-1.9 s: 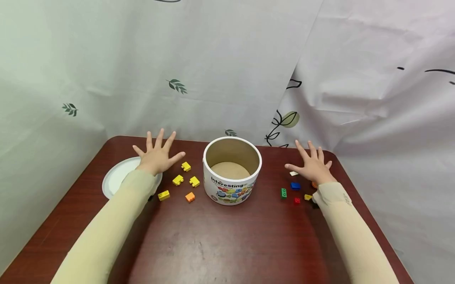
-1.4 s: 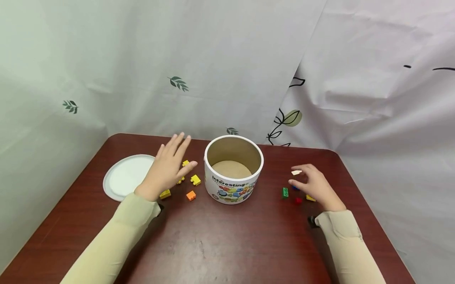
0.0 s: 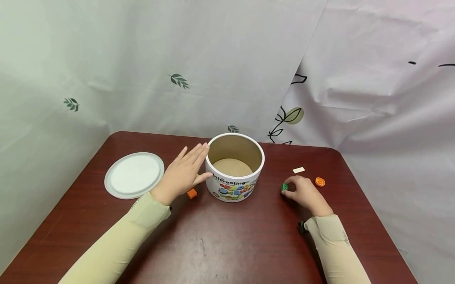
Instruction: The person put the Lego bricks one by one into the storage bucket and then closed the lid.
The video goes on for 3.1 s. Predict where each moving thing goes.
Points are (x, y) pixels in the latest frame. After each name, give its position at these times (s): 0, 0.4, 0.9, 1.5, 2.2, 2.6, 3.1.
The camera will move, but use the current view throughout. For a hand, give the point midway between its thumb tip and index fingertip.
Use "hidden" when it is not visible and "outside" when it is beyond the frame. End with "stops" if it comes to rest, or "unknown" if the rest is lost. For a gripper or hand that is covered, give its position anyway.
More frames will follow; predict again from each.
green Lego brick: (284, 187) (282, 180) (280, 170) (276, 156) (248, 144) (234, 147) (220, 171)
right hand: (282, 190) (281, 182) (279, 172) (275, 157) (246, 145) (230, 149) (228, 147)

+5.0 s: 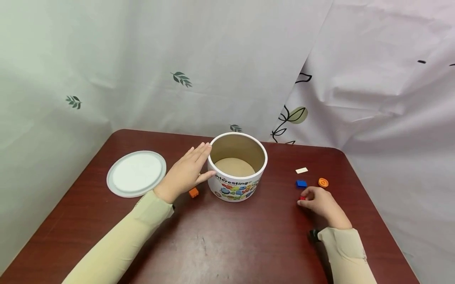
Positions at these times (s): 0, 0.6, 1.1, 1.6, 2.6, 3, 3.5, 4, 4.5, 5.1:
small red Lego brick: (303, 199) (303, 197) (299, 188) (291, 177) (260, 150) (245, 147) (227, 162) stops
right hand: (299, 202) (299, 202) (295, 190) (289, 179) (256, 151) (239, 150) (239, 145) (261, 147) (284, 162) (299, 178)

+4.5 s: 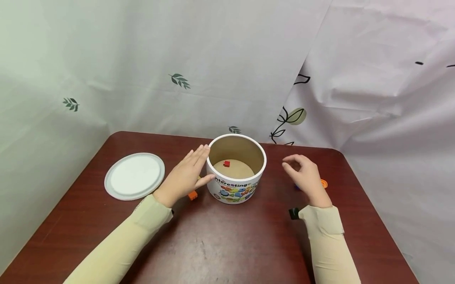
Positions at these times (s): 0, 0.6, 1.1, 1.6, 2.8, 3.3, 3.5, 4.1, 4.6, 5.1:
blue Lego brick: (297, 187) (297, 187) (300, 185) (299, 183) (288, 168) (282, 159) (279, 157) (260, 149) (244, 150) (234, 166)
right hand: (283, 163) (298, 179) (299, 188) (299, 187) (286, 168) (280, 160) (277, 158) (257, 151) (240, 151) (241, 148)

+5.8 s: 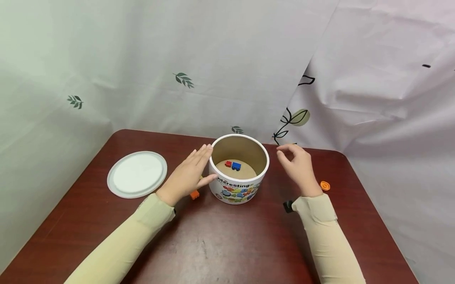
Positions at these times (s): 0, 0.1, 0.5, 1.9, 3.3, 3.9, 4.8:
flat white Lego piece: hidden hidden (300, 174) (301, 171) (285, 150) (271, 146) (233, 154)
right hand: (277, 151) (283, 153) (297, 161) (301, 176) (285, 152) (269, 148) (229, 155)

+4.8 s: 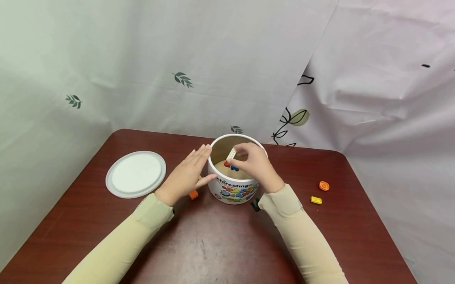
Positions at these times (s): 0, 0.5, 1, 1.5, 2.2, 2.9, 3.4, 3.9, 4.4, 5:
flat white Lego piece: (232, 154) (228, 169) stops
yellow Lego brick: (316, 200) (316, 200) (316, 200) (316, 200) (316, 200) (316, 199) (312, 198) (311, 195) (311, 191) (302, 178)
right hand: (228, 155) (232, 149) (253, 156) (283, 172) (311, 192) (320, 207) (317, 205) (314, 203) (311, 195) (300, 178)

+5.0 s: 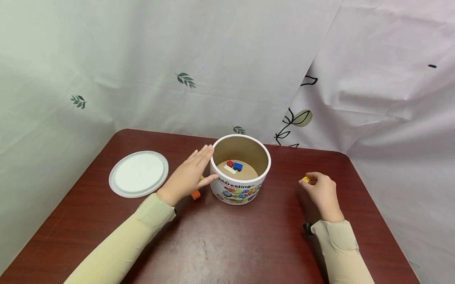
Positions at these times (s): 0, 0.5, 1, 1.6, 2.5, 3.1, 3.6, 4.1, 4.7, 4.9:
yellow Lego brick: (305, 180) (294, 167) (282, 162) (264, 157) hidden hidden hidden hidden hidden hidden
right hand: (303, 179) (292, 167) (280, 162) (261, 157) (258, 151) (284, 158) (317, 168) (323, 181) (326, 187) (328, 188)

